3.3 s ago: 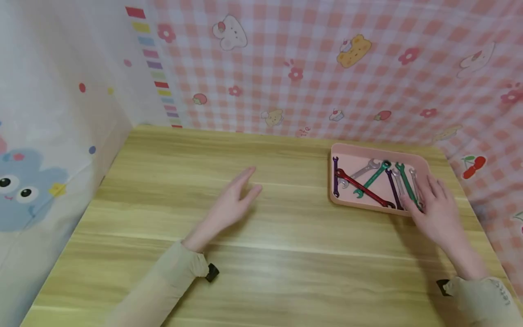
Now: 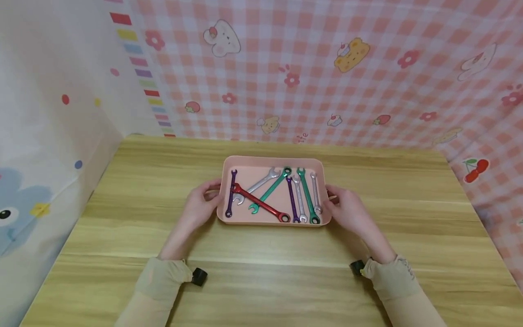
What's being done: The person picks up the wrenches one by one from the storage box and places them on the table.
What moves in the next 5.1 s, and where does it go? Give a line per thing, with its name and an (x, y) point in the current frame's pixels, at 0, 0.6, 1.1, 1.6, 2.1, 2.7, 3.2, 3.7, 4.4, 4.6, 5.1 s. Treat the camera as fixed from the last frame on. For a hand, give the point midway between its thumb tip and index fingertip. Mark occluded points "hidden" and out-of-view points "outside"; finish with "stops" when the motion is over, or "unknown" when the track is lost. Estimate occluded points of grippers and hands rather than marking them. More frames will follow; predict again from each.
red wrench: (261, 203) (259, 203) (254, 203) (254, 203) (254, 203) (254, 203) (253, 202) (252, 204) (256, 189) (264, 178) (318, 172)
large silver open-end wrench: (257, 185) (255, 185) (248, 186) stops
right hand: (319, 191) (316, 191) (312, 185) (277, 182) (253, 182) (243, 193) (241, 196) (238, 198) (243, 179) (254, 165) (312, 154)

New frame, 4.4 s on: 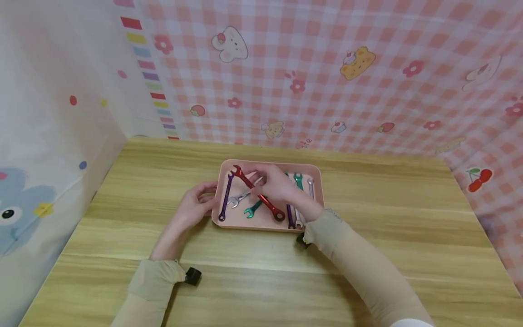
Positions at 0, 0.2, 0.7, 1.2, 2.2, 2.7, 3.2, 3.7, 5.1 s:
red wrench: (259, 193) (268, 183) (321, 177) (353, 179) (353, 188) (342, 197) (340, 202) stops
right hand: (246, 182) (258, 169) (316, 159) (349, 161) (344, 171) (332, 180) (330, 187) stops

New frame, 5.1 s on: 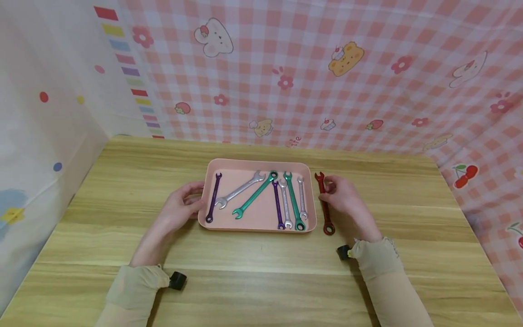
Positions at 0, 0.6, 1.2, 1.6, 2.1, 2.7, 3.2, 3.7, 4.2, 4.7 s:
red wrench: (324, 203) (325, 192) stops
right hand: (318, 186) (321, 178) (296, 172) (267, 175) (241, 177) (231, 186) (233, 193) (234, 195) (234, 198) (230, 188)

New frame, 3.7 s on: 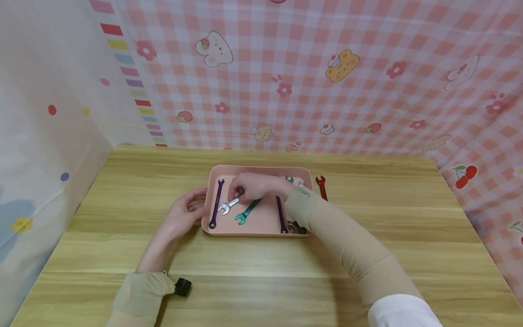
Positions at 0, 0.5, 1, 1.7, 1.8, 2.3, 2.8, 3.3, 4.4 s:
large silver open-end wrench: (240, 196) (242, 198) (241, 189) (270, 170) (279, 171) (321, 182) (343, 192) (347, 197) (341, 207)
right hand: (236, 200) (236, 203) (232, 193) (260, 161) (271, 160) (314, 166) (336, 176) (338, 181) (333, 189)

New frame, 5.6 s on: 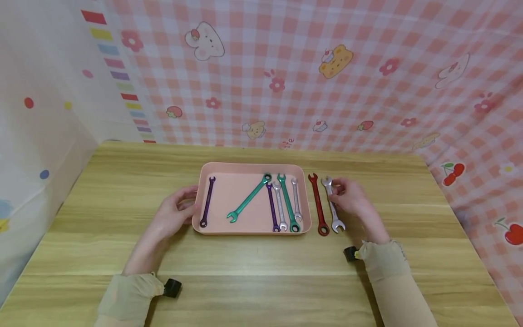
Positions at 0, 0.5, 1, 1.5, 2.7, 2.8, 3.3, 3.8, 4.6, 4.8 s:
right hand: (325, 189) (324, 190) (326, 184) (326, 173) (280, 172) (271, 168) (228, 170) (214, 174) (212, 181) (210, 183)

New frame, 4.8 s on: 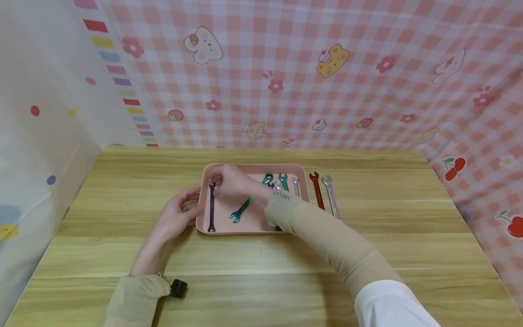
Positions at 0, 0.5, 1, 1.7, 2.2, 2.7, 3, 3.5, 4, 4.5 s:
purple wrench: (212, 207) (212, 205) (210, 203) (236, 173) (283, 174) (327, 176) (345, 176) (355, 185) (353, 194) (352, 199)
right hand: (212, 184) (209, 182) (207, 182) (235, 154) (282, 154) (328, 156) (345, 155) (349, 162) (346, 172) (343, 178)

